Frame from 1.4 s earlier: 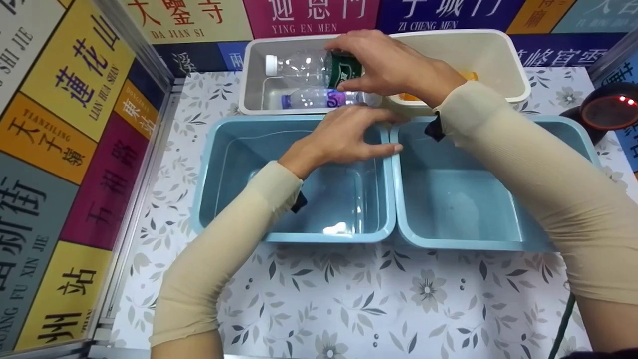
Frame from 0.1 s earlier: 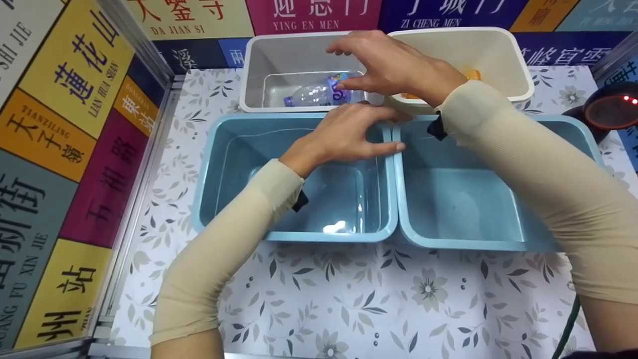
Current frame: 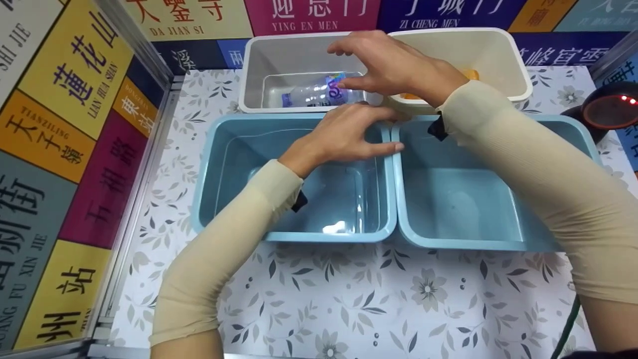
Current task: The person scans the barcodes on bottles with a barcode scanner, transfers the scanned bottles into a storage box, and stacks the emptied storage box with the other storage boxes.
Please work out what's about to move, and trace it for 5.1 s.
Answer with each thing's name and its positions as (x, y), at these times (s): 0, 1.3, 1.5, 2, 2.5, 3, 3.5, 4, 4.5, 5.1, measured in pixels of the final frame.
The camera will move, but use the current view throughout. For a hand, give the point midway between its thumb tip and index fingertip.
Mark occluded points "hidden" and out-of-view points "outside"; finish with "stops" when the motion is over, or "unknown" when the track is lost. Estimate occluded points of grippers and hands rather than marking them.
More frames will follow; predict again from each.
right hand: (340, 66) (370, 64) (376, 64) (395, 68) (417, 68) (437, 72) (459, 76) (494, 84) (529, 92) (557, 103)

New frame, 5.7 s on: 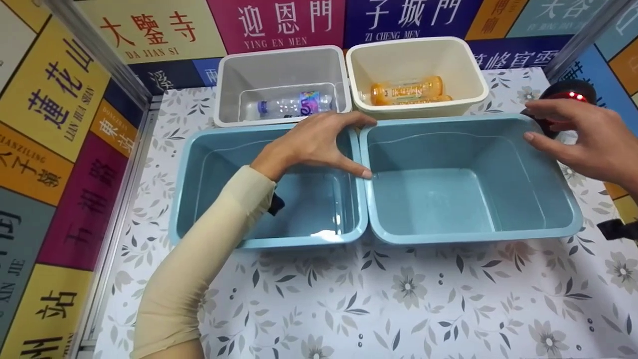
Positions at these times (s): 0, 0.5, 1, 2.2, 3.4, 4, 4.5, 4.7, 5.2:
blue plastic storage box: (466, 178) (467, 178) (478, 177) (481, 178) (493, 162) (515, 134) (525, 117) (508, 111) (469, 107)
left hand: (377, 144) (380, 143) (393, 144) (403, 143) (405, 118) (413, 72) (401, 37) (394, 31) (359, 35)
right hand: (528, 117) (548, 119) (558, 124) (549, 135) (579, 116) (635, 90) unknown

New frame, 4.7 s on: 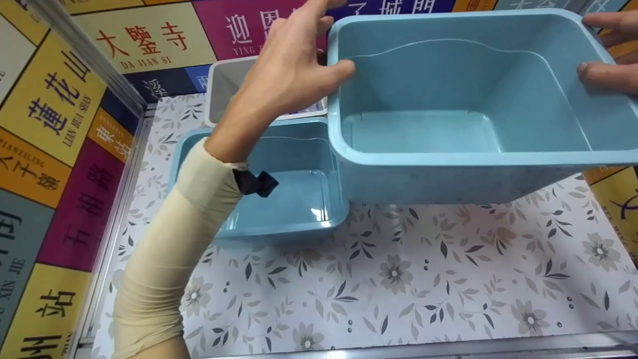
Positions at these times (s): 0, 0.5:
blue plastic storage box: (476, 100) (439, 98)
left hand: (356, 27) (325, 32)
right hand: (592, 39) (555, 37)

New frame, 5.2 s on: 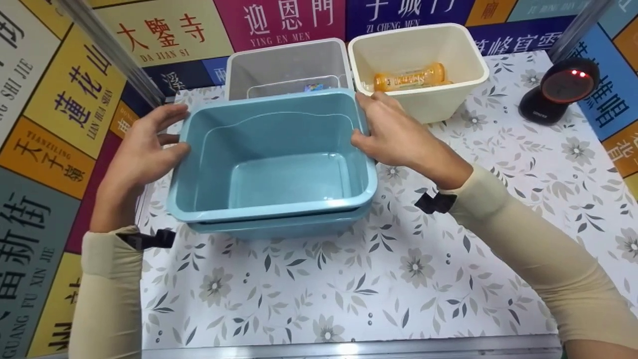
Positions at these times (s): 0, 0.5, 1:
left hand: (195, 122) (200, 130) (202, 134)

